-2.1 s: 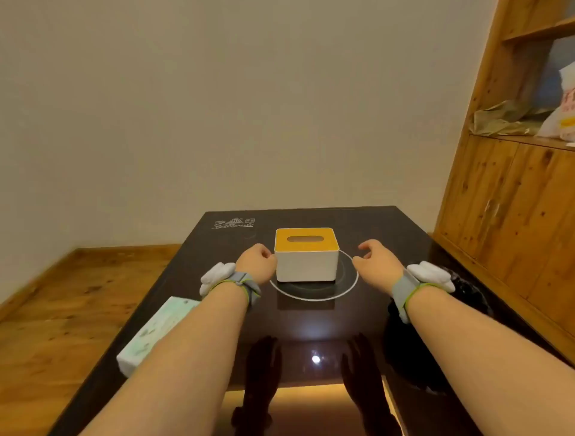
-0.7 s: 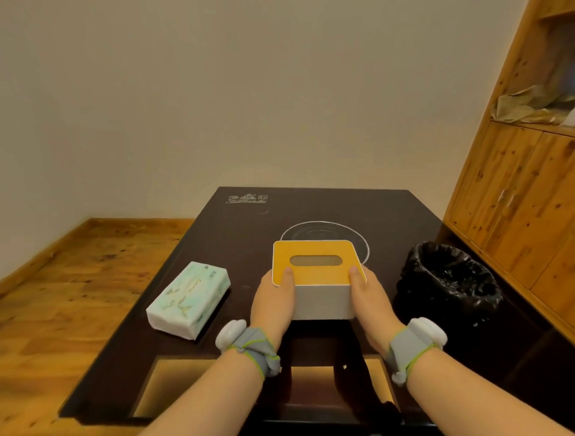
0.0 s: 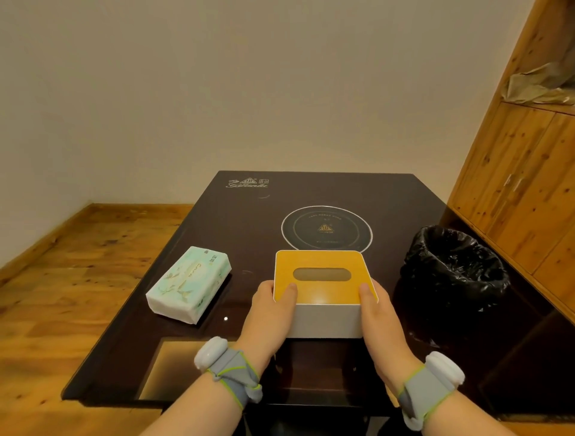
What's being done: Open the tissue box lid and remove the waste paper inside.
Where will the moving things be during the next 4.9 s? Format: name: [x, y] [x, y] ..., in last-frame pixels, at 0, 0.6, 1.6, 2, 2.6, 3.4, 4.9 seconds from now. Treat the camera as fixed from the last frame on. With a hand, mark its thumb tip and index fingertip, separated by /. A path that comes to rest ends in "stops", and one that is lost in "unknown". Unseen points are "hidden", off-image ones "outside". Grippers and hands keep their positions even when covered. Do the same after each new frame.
white plastic tissue box: [324, 316] [324, 314] [323, 299] [323, 295] [322, 293] [321, 297] [315, 310]
yellow slotted lid: [323, 277] [327, 275] [324, 228] [285, 226] [271, 248] [276, 252] [268, 251]
stack of white paper tissues: hidden hidden [326, 265] [325, 257] [325, 254] [332, 269] [299, 286]
left hand: [291, 280]/[287, 283] [350, 274]/[333, 248] [316, 220]/[327, 210] [279, 218]/[283, 204] [259, 243]/[253, 237] [280, 242]/[281, 235] [308, 251]/[296, 259]
right hand: [364, 282]/[357, 270] [333, 320]/[366, 260] [330, 321]/[360, 262] [330, 320]/[361, 262] [330, 319]/[358, 261] [328, 322]/[357, 263] [308, 302]/[314, 293]

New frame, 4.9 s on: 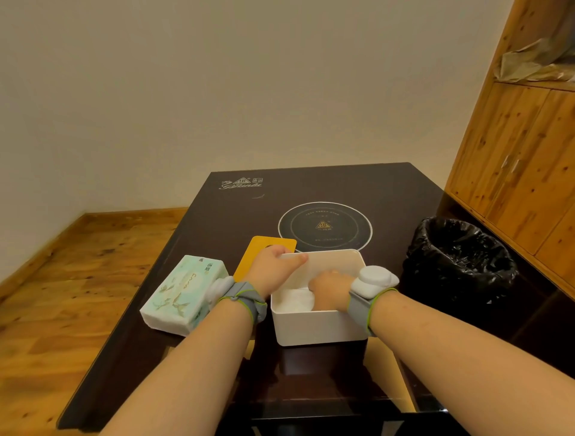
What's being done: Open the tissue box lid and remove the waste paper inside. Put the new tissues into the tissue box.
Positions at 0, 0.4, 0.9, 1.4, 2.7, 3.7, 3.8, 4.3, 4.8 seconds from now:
white plastic tissue box: [317, 316] [318, 316] [323, 305] [325, 305] [327, 310] stops
green and white tissue pack: [184, 294] [184, 294] [184, 294] [184, 294] [184, 294] [243, 229] [264, 207] [338, 210] [338, 214]
stack of white paper tissues: [296, 300] [295, 294] [391, 204] [483, 247] [483, 253] stops
left hand: [306, 253]/[294, 263] [301, 238]/[293, 264] [278, 255]/[285, 273] [280, 259]/[283, 266] [244, 245]/[243, 240] [262, 240]/[220, 194] [282, 217]/[245, 181] [318, 200]/[325, 209] [329, 227]/[325, 231]
right hand: [309, 306]/[315, 295] [313, 292]/[310, 291] [401, 193]/[389, 182] [494, 234]/[491, 242] [400, 221]/[404, 224] [285, 227]/[300, 206] [287, 209]/[298, 197] [351, 191]/[320, 196] [345, 195]/[316, 204]

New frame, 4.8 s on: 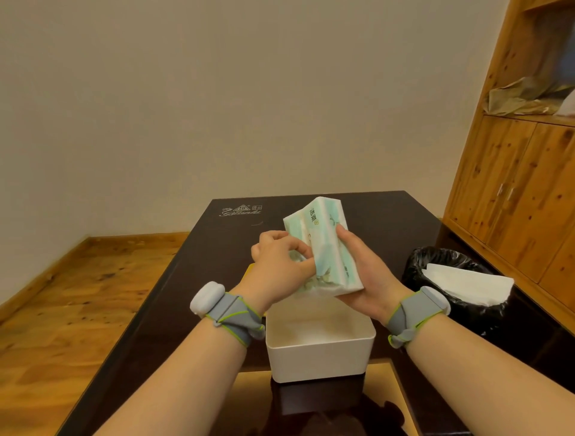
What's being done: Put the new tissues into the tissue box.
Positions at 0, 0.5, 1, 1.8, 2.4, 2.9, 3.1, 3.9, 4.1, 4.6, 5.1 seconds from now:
green and white tissue pack: [324, 247] [322, 251] [320, 264] [320, 273] [324, 264] [328, 264] [328, 263] [314, 273] [314, 282] [311, 296] [313, 321]
left hand: [319, 258]/[315, 262] [312, 258]/[314, 262] [316, 257]/[316, 265] [319, 270]/[322, 268] [275, 258]/[280, 257] [280, 247]/[284, 258] [269, 243]/[275, 245] [305, 292]/[277, 245] [302, 302]/[287, 257] [297, 321]/[295, 283] [280, 324]/[293, 301]
right hand: [334, 227]/[307, 235] [331, 233]/[305, 237] [323, 239]/[297, 246] [323, 245]/[297, 255] [336, 239]/[313, 240] [335, 244]/[315, 243] [337, 243]/[316, 241] [335, 260]/[335, 231] [342, 278]/[343, 230] [336, 329]/[332, 259] [340, 333]/[323, 299]

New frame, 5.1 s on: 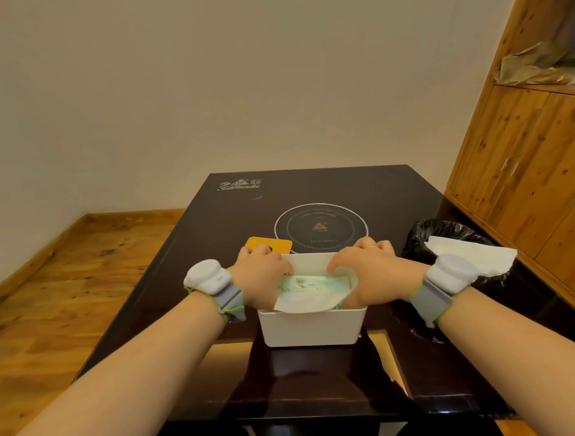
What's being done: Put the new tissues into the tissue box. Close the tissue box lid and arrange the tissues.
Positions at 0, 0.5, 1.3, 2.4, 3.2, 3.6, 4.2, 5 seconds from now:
yellow slotted lid: [270, 245] [270, 245] [257, 260] [298, 221] [319, 268] [315, 274] [319, 274] [326, 274]
left hand: [280, 294]/[293, 272] [272, 225]/[278, 241] [261, 279]/[243, 279] [282, 242]/[288, 238] [302, 298]/[308, 281] [322, 260]/[328, 272] [313, 264]/[317, 264] [307, 259]/[321, 259]
right hand: [340, 302]/[323, 270] [328, 260]/[325, 264] [335, 260]/[328, 263] [336, 267]/[329, 258] [331, 271]/[339, 231] [331, 277]/[327, 253] [345, 303]/[342, 245] [363, 260]/[363, 240]

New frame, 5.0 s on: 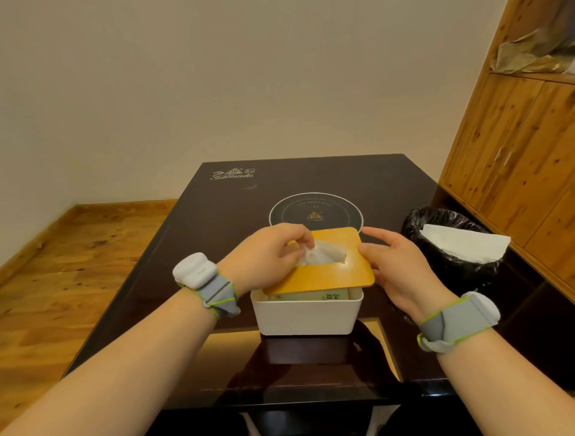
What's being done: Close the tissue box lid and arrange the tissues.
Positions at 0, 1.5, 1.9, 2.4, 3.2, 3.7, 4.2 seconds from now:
white plastic tissue box: [306, 314] [306, 314] [306, 314] [306, 314] [307, 314] [306, 311] [304, 253]
yellow slotted lid: [321, 262] [309, 271] [309, 273] [305, 274] [307, 274] [306, 271] [305, 222]
left hand: [303, 247]/[316, 247] [259, 250]/[268, 234] [263, 256]/[275, 241] [281, 261]/[287, 255] [262, 265]/[262, 258] [294, 312]/[268, 269] [299, 257]/[276, 227]
right hand: [359, 248]/[358, 228] [352, 261]/[335, 249] [348, 262]/[353, 241] [323, 267]/[320, 251] [350, 261]/[348, 259] [330, 282]/[335, 260] [323, 231]/[324, 219]

